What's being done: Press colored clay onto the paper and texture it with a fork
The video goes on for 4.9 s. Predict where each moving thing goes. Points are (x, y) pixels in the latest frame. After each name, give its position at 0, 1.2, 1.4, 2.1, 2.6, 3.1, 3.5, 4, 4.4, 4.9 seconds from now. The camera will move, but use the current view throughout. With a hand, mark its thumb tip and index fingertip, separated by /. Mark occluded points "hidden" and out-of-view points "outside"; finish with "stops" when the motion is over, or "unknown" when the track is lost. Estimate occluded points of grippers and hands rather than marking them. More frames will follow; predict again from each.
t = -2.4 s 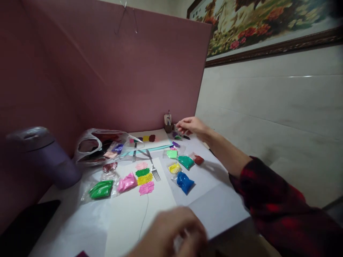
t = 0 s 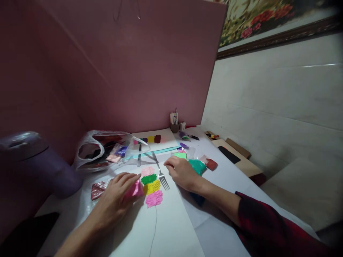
metal fork: (159, 171) (101, 189) (103, 193) (104, 193) (114, 191) (109, 212) (113, 194) (118, 191) (122, 189) (121, 188)
bag of pink clay: (135, 189) (129, 185) stops
left hand: (135, 193)/(143, 177) (123, 183)/(126, 185) (123, 188)/(126, 195) (116, 182)/(126, 193) (127, 186)/(132, 192) (144, 202)/(149, 206) (138, 191)/(138, 200) (141, 190)/(143, 197) (141, 189)/(143, 198) (139, 189)/(140, 195)
right hand: (168, 165)/(164, 168) (155, 190)/(154, 180) (165, 187)/(162, 188) (162, 186)/(162, 191) (158, 195)/(157, 193) (153, 198)/(155, 203) (159, 182)/(162, 190) (158, 184)/(161, 192) stops

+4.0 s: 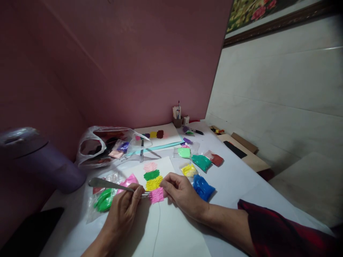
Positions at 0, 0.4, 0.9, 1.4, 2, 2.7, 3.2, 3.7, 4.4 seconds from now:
metal fork: (120, 187) (124, 185) (123, 185) (124, 184) (126, 183) (125, 184) (127, 183) (124, 183) (123, 183)

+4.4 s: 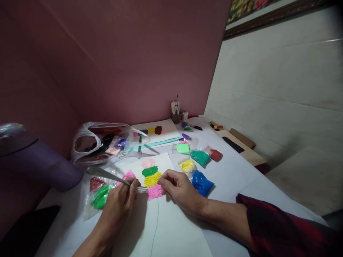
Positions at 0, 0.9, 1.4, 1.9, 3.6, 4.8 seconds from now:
metal fork: (120, 180) (123, 179) (122, 179) (121, 179) (186, 180) (191, 185)
left hand: (138, 180)/(141, 187) (139, 180)/(142, 186) (140, 181)/(143, 187) (138, 181)/(140, 186) (152, 205)/(157, 197) unknown
right hand: (159, 180)/(161, 187) (159, 180)/(161, 187) (159, 180)/(161, 187) (159, 180)/(161, 187) (183, 164)/(186, 167) unknown

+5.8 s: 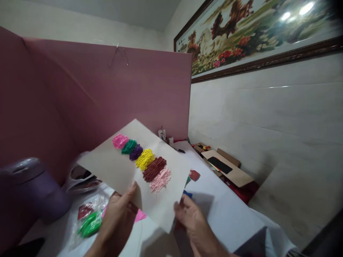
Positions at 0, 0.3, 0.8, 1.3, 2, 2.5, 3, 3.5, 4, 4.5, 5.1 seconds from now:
paper with six-color clay artwork: (140, 168) (143, 185) (129, 187) (130, 191) (134, 193) (135, 193) (131, 193) (128, 191) (129, 192) (125, 189) (119, 186)
left hand: (139, 181)/(140, 185) (122, 191)/(125, 179) (109, 195)/(115, 186) (110, 193)/(117, 186) (113, 194)/(118, 186) (114, 194)/(117, 188) (112, 195)/(116, 187) (109, 194)/(114, 186) (111, 195)/(114, 187) (105, 193)/(111, 185) (99, 192)/(108, 183)
right hand: (177, 196)/(170, 191) (177, 175)/(162, 171) (149, 169)/(147, 162) (129, 222)/(128, 190) (129, 197)/(129, 171) (126, 177)/(128, 156) (127, 184)/(126, 166) (120, 199)/(121, 176) (121, 192)/(122, 168) (121, 197)/(123, 177) (120, 211)/(119, 189)

